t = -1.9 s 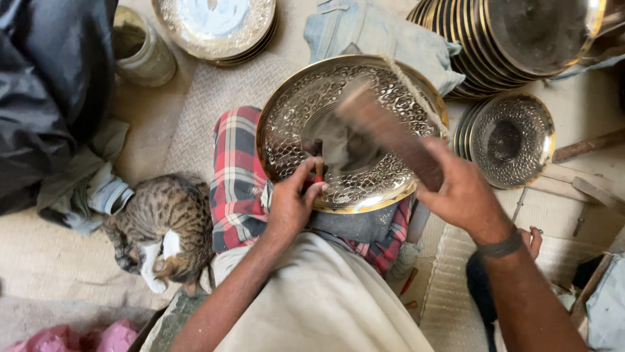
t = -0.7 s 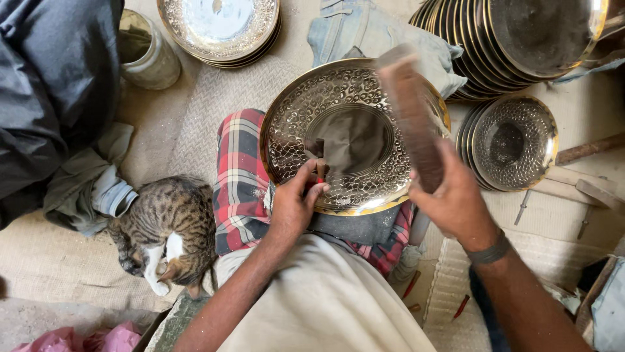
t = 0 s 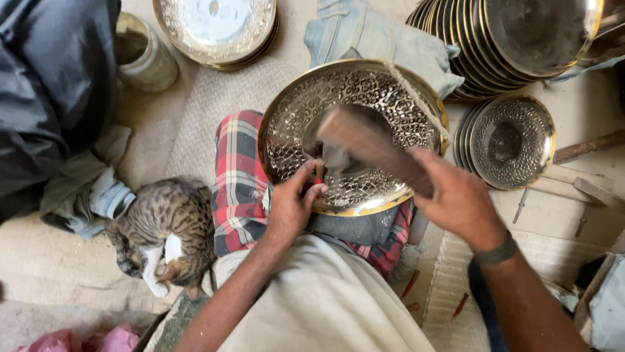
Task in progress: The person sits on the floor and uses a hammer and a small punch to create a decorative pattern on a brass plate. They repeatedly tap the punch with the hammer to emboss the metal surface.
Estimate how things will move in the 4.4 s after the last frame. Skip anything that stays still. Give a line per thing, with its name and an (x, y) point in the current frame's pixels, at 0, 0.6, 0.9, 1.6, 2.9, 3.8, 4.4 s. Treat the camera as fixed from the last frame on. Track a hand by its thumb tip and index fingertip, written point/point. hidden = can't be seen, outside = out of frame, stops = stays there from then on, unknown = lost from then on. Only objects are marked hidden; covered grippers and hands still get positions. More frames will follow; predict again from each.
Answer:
wooden bar mallet: (395, 164) (403, 145) (418, 185) (402, 161) (408, 202) (421, 215) (455, 201)
small punch with red band: (319, 174) (319, 173) (320, 176) (321, 172) (344, 177) (345, 178) (353, 181)
left hand: (324, 186)/(317, 159) (324, 190)/(320, 164) (325, 187)/(315, 159) (323, 187)/(320, 161) (342, 191)/(350, 164) (350, 192)/(355, 169) (353, 196)/(362, 169)
right hand: (414, 191)/(410, 151) (409, 192)/(405, 152) (419, 201)/(405, 152) (413, 206)/(409, 156) (411, 231)/(423, 194) (403, 242)/(427, 211) (422, 229)/(442, 195)

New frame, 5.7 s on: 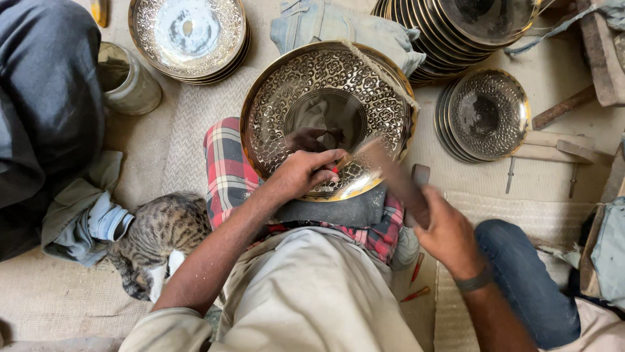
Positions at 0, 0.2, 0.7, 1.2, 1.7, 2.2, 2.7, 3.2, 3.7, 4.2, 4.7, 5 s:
wooden bar mallet: (407, 194) (409, 200) (413, 188) (432, 182) (405, 200) (394, 203) (406, 198) (415, 195) (416, 190) (414, 193) (419, 183) (422, 185)
left hand: (338, 179)/(345, 153) (335, 179)/(347, 153) (335, 180)/(347, 154) (335, 180)/(348, 154) (334, 182)/(347, 155) (332, 179)/(347, 154) (343, 181)/(358, 157) (343, 179)/(357, 155) (342, 177)/(358, 155) (341, 176)/(354, 150) stops
right hand: (415, 220)/(430, 183) (414, 221)/(430, 182) (409, 220)/(424, 187) (411, 212)/(424, 185) (408, 216)/(421, 185) (402, 228)/(419, 193) (403, 227)/(422, 197) (404, 220)/(423, 194) (404, 222)/(424, 196) (411, 225)/(431, 193) (411, 210)/(430, 185) (415, 217)/(428, 185)

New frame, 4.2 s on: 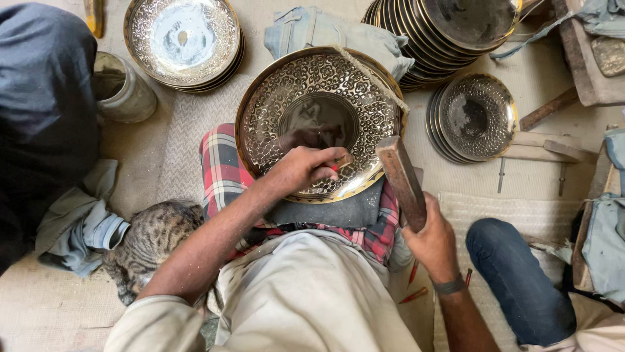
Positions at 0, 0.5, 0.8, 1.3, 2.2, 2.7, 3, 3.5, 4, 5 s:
wooden bar mallet: (407, 193) (411, 182) (414, 184) (398, 198) (426, 165) (417, 160) (403, 177) (399, 169) (426, 157) (446, 156)
small punch with red band: (339, 163) (339, 165) (340, 165) (337, 166) (327, 156) stops
left hand: (335, 178)/(347, 153) (336, 179)/(346, 152) (335, 177)/(346, 152) (334, 176)/(347, 152) (332, 169)/(330, 146) (330, 168)/(332, 144) (332, 168)/(334, 142) (330, 168)/(333, 143) stops
right hand: (406, 224)/(424, 192) (405, 210)/(422, 184) (409, 216)/(421, 184) (404, 227)/(416, 192) (399, 195)/(416, 155) (408, 195)/(419, 156) (411, 201)/(414, 161) (410, 200)/(419, 161) (407, 194)/(421, 164) (407, 200)/(420, 168)

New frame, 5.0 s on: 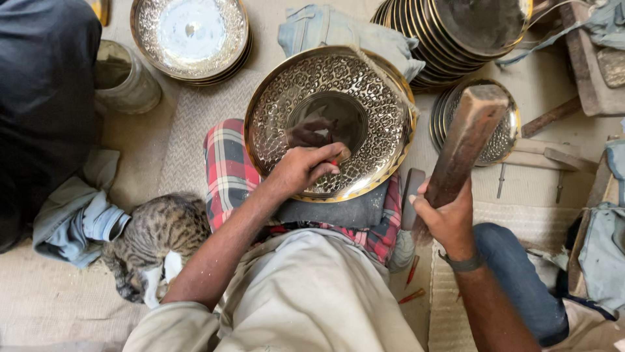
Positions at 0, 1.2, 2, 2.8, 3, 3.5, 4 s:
wooden bar mallet: (455, 161) (420, 176) (403, 188) (401, 191) (398, 183) (396, 193) (410, 181)
right hand: (414, 203)/(429, 172) (414, 211)/(426, 174) (412, 214)/(427, 184) (405, 210)/(415, 173) (409, 212)/(417, 174) (405, 215)/(417, 178) (403, 216)/(418, 183)

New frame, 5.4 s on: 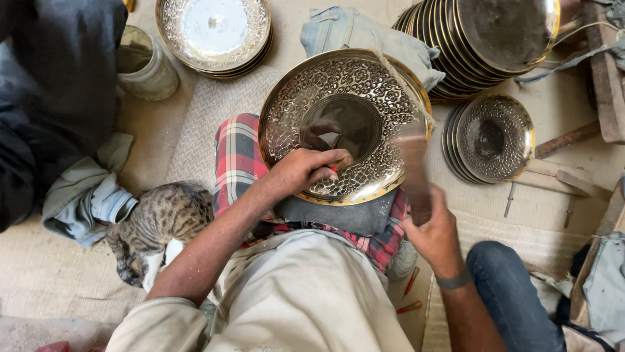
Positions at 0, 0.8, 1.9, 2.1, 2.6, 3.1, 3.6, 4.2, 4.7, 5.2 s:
wooden bar mallet: (416, 183) (410, 177) (403, 193) (403, 195) (430, 193) (435, 180) (406, 186) (417, 174) (419, 188) (438, 180)
small punch with red band: (339, 165) (342, 166) (340, 169) (341, 169) (306, 135) (339, 152) (347, 149) stops
left hand: (337, 179)/(348, 153) (338, 179)/(350, 152) (337, 180)/(348, 153) (336, 181)/(347, 154) (311, 148)/(308, 126) (342, 166)/(346, 141) (347, 163)/(351, 137) (348, 162)/(355, 136) stops
right hand: (406, 216)/(423, 183) (407, 211)/(422, 178) (409, 215)/(419, 181) (411, 226)/(421, 189) (397, 212)/(429, 189) (404, 190)/(434, 169) (410, 209)/(432, 177) (422, 209)/(437, 170) (420, 211)/(437, 174) (422, 211)/(442, 179)

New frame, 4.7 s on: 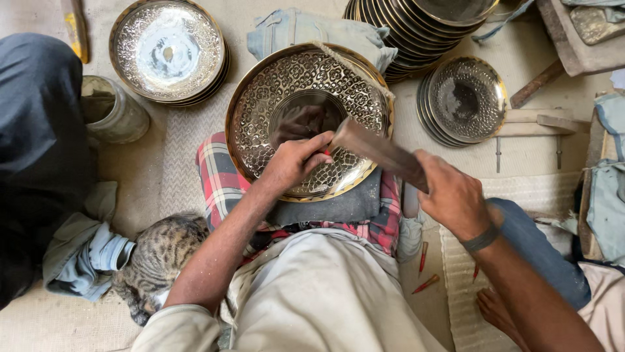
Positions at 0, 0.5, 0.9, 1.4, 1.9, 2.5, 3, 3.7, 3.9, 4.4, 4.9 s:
wooden bar mallet: (405, 167) (422, 155) (403, 169) (422, 161) (406, 166) (416, 171) (400, 175) (429, 162) (400, 162) (394, 165) (383, 169)
right hand: (413, 189)/(419, 149) (415, 188)/(425, 153) (415, 195)/(426, 158) (411, 199)/(424, 161) (409, 203)/(420, 168) (403, 208)/(419, 175) (408, 207)/(423, 172) (402, 192)/(416, 159) (400, 198)/(414, 165) (400, 200)/(412, 164) (397, 200)/(404, 166)

